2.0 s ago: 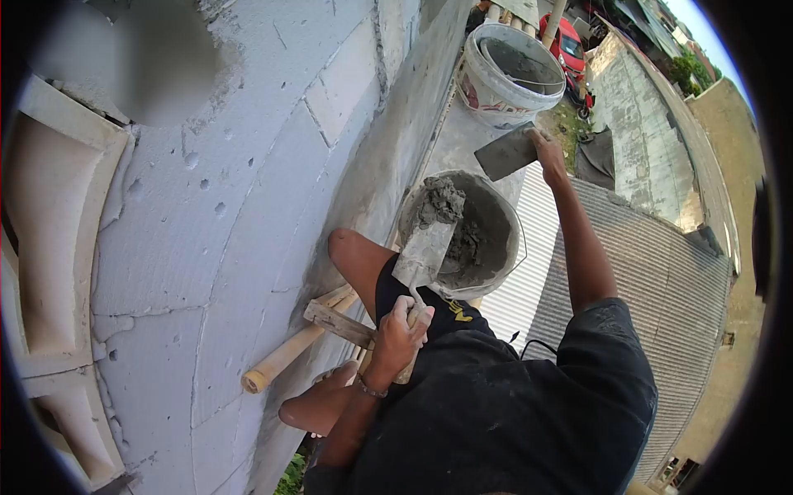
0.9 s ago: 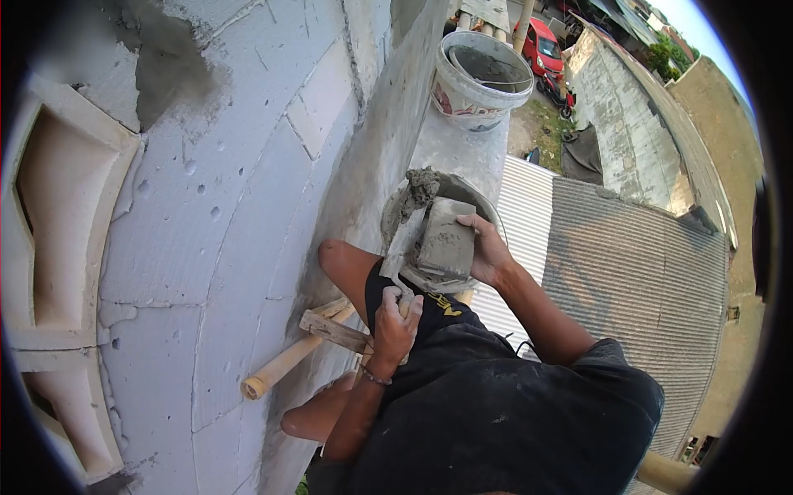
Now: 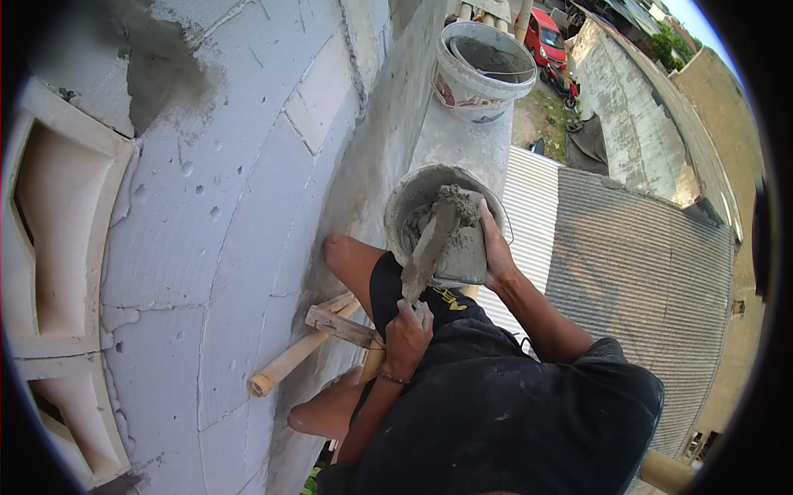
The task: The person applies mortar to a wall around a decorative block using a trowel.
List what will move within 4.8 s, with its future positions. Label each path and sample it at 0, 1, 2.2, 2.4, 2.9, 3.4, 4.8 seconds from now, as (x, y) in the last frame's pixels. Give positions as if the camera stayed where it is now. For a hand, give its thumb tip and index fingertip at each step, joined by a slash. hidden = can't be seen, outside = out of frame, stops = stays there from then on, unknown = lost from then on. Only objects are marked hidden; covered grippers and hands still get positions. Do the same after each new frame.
wooden-handled trowel: (421, 265) (417, 245) (413, 272) stops
flat rectangular plastering float: (463, 245) (496, 213) (390, 255) (340, 278) (312, 367) (297, 346) (306, 346)
left hand: (426, 305)/(410, 304) (424, 296)/(406, 295) (368, 291)/(293, 241) (338, 309)/(273, 280) (275, 367)/(265, 364) outside unknown
right hand: (482, 202)/(448, 203) (521, 179)/(488, 182) (408, 214)/(368, 227) (342, 272)/(318, 275) (280, 361)/(279, 335) (269, 330)/(265, 334) (278, 323)/(276, 328)

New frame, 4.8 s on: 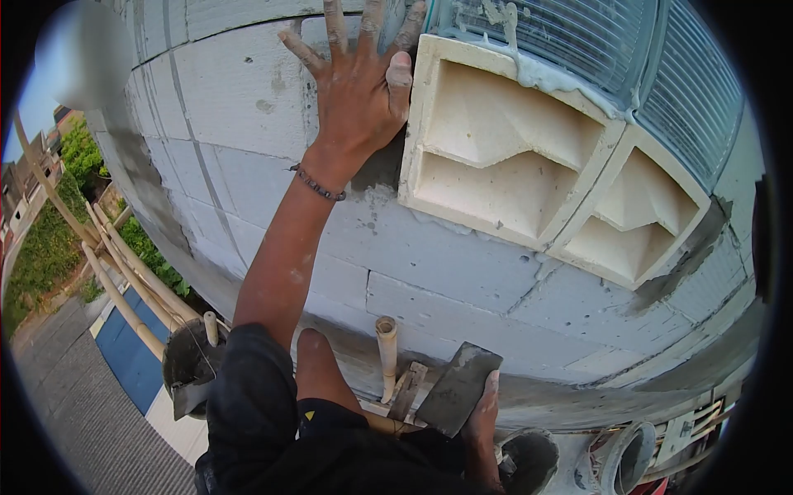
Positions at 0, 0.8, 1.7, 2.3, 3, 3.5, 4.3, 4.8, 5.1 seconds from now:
wooden-handled trowel: (505, 457) (505, 457) (505, 457) (518, 459) (508, 492) (536, 480) (532, 474) (530, 489) outside
flat rectangular plastering float: (457, 389) (466, 387) (562, 459) (548, 477) (568, 468) stops
small gray mortar bucket: (528, 462) (528, 462) (528, 462) (528, 462) (528, 462) (528, 462) (531, 475) (521, 481) (519, 486)
left hand: (409, 54)/(418, 17) (327, 116)/(315, 46) (524, 420)/(522, 429) (508, 465)/(503, 452) outside/(520, 488) (518, 435)/(506, 433) (534, 452)/(544, 441) (525, 465)/(537, 455) (531, 478)/(538, 471)
right hand: (497, 375)/(478, 368) (508, 373)/(485, 365) (587, 469)/(575, 456) (561, 480)/(551, 482) (504, 486)/(509, 489) outside (526, 494)/(529, 492) outside outside

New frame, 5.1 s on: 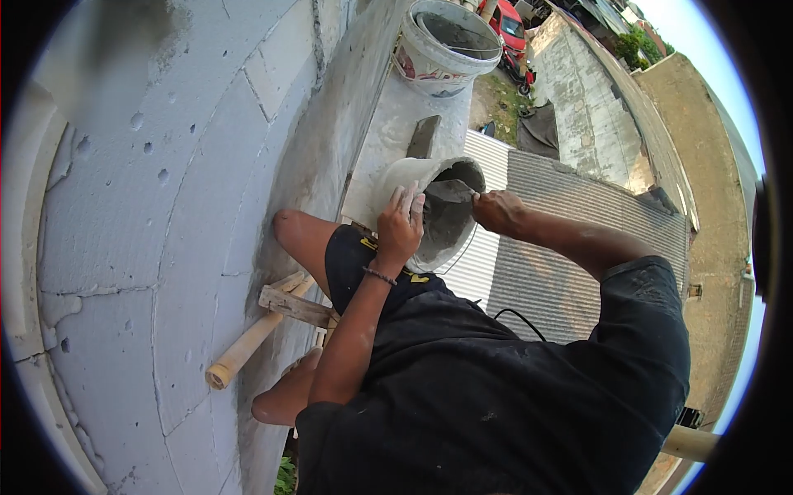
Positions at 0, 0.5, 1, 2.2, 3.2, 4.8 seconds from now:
wooden-handled trowel: (456, 193) (452, 219) (447, 222) (421, 230) (452, 227) (470, 201)
small gray mortar bucket: (431, 213) (428, 206) (424, 204) (410, 200) (393, 195) (393, 195)
left hand: (422, 197)/(414, 181) (404, 195)/(398, 184) (383, 196)/(378, 186) (353, 208)/(348, 202) (434, 197)/(408, 142) (403, 145)/(398, 128)
right hand: (478, 208)/(482, 205) (464, 235)/(479, 243) (455, 241)/(471, 248) (432, 243)/(448, 261) (473, 232)/(481, 258) (473, 247)/(489, 244)

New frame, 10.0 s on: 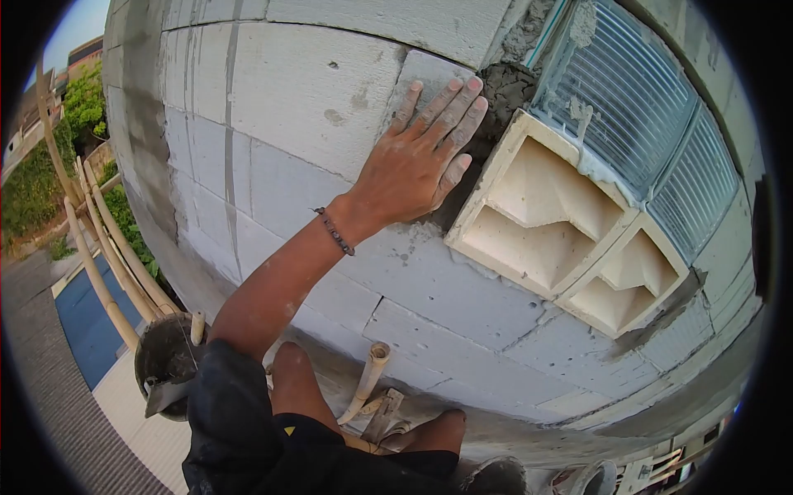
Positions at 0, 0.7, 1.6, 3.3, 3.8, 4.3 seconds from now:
small gray mortar bucket: (496, 476) (496, 476) (496, 476) (496, 476) (496, 476) outside
left hand: (469, 156)/(485, 107) (472, 151)/(505, 112) (481, 114)/(516, 83) unknown
right hand: (512, 471)/(505, 470) (513, 474)/(505, 474) outside unknown

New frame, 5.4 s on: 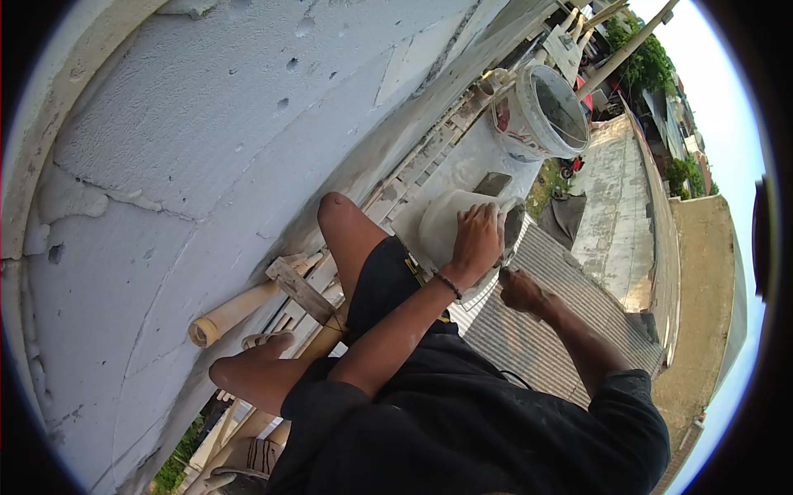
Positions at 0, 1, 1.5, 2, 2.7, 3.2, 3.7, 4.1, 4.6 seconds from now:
wooden-handled trowel: (504, 272) (491, 216) (501, 251) (476, 276) (493, 257) (501, 258) (434, 270) (315, 331) (275, 331)
small gray mortar bucket: (468, 233) (471, 238) (447, 237) (460, 250) (467, 233) (469, 246) stops
left hand: (503, 216)/(495, 215) (469, 195)/(461, 199) (476, 214)/(469, 214) (461, 222)/(458, 220) (402, 196)/(412, 203) (421, 211)/(407, 207) (404, 217)/(376, 182) (259, 317)/(251, 309) unknown
right hand: (505, 292)/(504, 283) (509, 248)/(505, 213) (493, 280)/(496, 242) (475, 300)/(486, 272) (513, 296)/(503, 285) (519, 303)/(505, 278) (463, 328)/(442, 290) (378, 357)/(346, 335) (354, 362)/(328, 342)

